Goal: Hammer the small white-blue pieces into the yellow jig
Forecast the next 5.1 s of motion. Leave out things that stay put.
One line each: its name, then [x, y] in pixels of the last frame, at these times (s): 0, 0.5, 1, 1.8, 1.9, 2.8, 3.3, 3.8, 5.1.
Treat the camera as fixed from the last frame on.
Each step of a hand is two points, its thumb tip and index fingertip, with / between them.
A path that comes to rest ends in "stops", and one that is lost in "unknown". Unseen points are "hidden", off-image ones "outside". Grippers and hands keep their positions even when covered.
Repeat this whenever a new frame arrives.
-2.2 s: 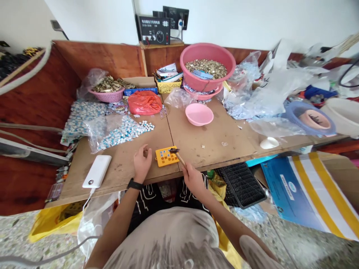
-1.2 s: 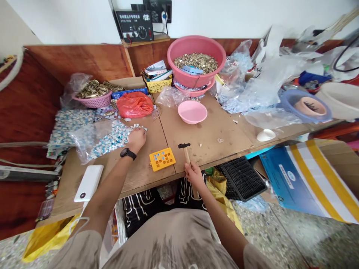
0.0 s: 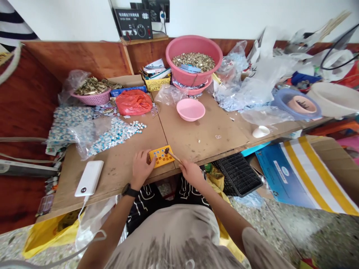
small wooden-handled hammer: [176, 158] [178, 154] [184, 150] [186, 156] [185, 157] [182, 150] [176, 157] [181, 148] [180, 148]
folded green banknote: hidden hidden hidden hidden hidden hidden hidden [26, 257] [125, 186]
left hand: [153, 157]/[151, 152] [140, 132]/[141, 131] [148, 138]/[149, 138] [167, 154]/[167, 158] [167, 155]/[166, 158] [158, 163]/[156, 156] [150, 173]/[148, 165] [148, 179]/[147, 172] [121, 190]/[132, 189]
right hand: [181, 164]/[180, 165] [181, 162]/[180, 164] [183, 158]/[185, 163] [183, 161]/[186, 164] [183, 162]/[186, 166] [184, 161]/[183, 160] [182, 164]/[182, 164] [185, 155]/[185, 153] [184, 154]/[184, 152]

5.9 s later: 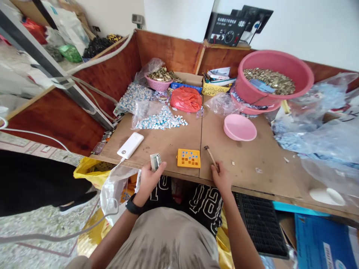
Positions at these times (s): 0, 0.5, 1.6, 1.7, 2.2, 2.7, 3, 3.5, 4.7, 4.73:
folded green banknote: [155, 161] [155, 158] [122, 132] stops
left hand: [164, 163]/[157, 172] [164, 158]/[156, 168] [121, 131]/[123, 135] [121, 131]/[121, 133] [124, 128]/[120, 126] [177, 126]/[179, 127] [177, 124]/[178, 124] [184, 131]/[186, 130] [183, 159]/[185, 160] [183, 159]/[185, 160]

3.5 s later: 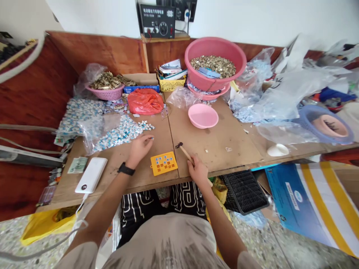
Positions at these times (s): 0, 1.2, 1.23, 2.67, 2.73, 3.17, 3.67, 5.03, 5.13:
small wooden-handled hammer: [186, 153] [187, 155] [187, 155] [189, 157] [189, 157] [189, 157] [190, 157] [187, 167] [186, 170]
small white-blue piece: hidden hidden hidden [139, 135] [139, 135] [146, 144] [147, 151] hidden hidden
left hand: [151, 140]/[154, 138] [159, 168]/[162, 169] [159, 168]/[162, 169] [141, 136]/[142, 134] [141, 135]/[142, 134] [145, 146]/[147, 143] [147, 154]/[149, 152] [162, 162]/[162, 166] [163, 165]/[162, 169]

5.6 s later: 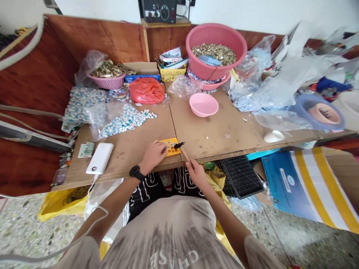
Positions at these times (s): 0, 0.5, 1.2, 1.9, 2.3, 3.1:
small wooden-handled hammer: [184, 153] [177, 154] [196, 146] [198, 146] [199, 146] [191, 150]
left hand: [165, 150]/[168, 149] [152, 149]/[152, 146] [151, 118]/[153, 119] [152, 131]/[154, 131] [170, 148]/[171, 149] [167, 148]/[168, 152]
right hand: [187, 163]/[186, 166] [180, 163]/[178, 163] [195, 152]/[193, 156] [197, 150]/[194, 153] [198, 150]/[195, 153] [192, 159]/[191, 162]

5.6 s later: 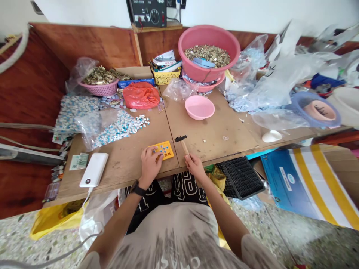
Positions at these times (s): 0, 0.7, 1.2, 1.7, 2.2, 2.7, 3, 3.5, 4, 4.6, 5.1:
small wooden-handled hammer: [185, 148] [174, 157] [186, 148] [187, 147] [184, 148] [186, 157] [177, 161] [168, 164] [188, 141] [187, 140] [186, 138]
left hand: [162, 155]/[163, 156] [161, 161]/[158, 154] [140, 129]/[141, 131] [145, 124]/[144, 126] [152, 133]/[153, 132] [156, 157]/[160, 156] [157, 158]/[158, 153] [156, 162]/[155, 153] [145, 127]/[146, 126] [152, 123]/[153, 123] [166, 151]/[168, 151]
right hand: [186, 155]/[185, 160] [179, 169]/[178, 170] [186, 154]/[187, 159] [186, 154]/[187, 159] [186, 160]/[185, 156] [187, 171]/[186, 162] [183, 174]/[179, 166] [176, 177]/[173, 173] [187, 151]/[186, 151] [188, 150]/[186, 151] [186, 148]/[185, 148]

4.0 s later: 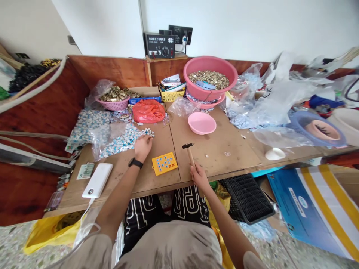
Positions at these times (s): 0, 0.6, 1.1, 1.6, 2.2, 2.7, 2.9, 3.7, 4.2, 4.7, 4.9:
small wooden-handled hammer: [191, 155] [190, 154] [189, 152] [186, 162] [181, 175] [192, 158] [190, 160] [193, 160] stops
left hand: [150, 139]/[152, 139] [157, 136]/[158, 135] [169, 164]/[171, 164] [170, 168]/[171, 167] [168, 174]/[166, 166] [159, 159]/[160, 155] [154, 149]/[156, 148] [150, 135]/[151, 133] [149, 135]/[151, 135] [166, 158]/[169, 158] [172, 166]/[175, 162]

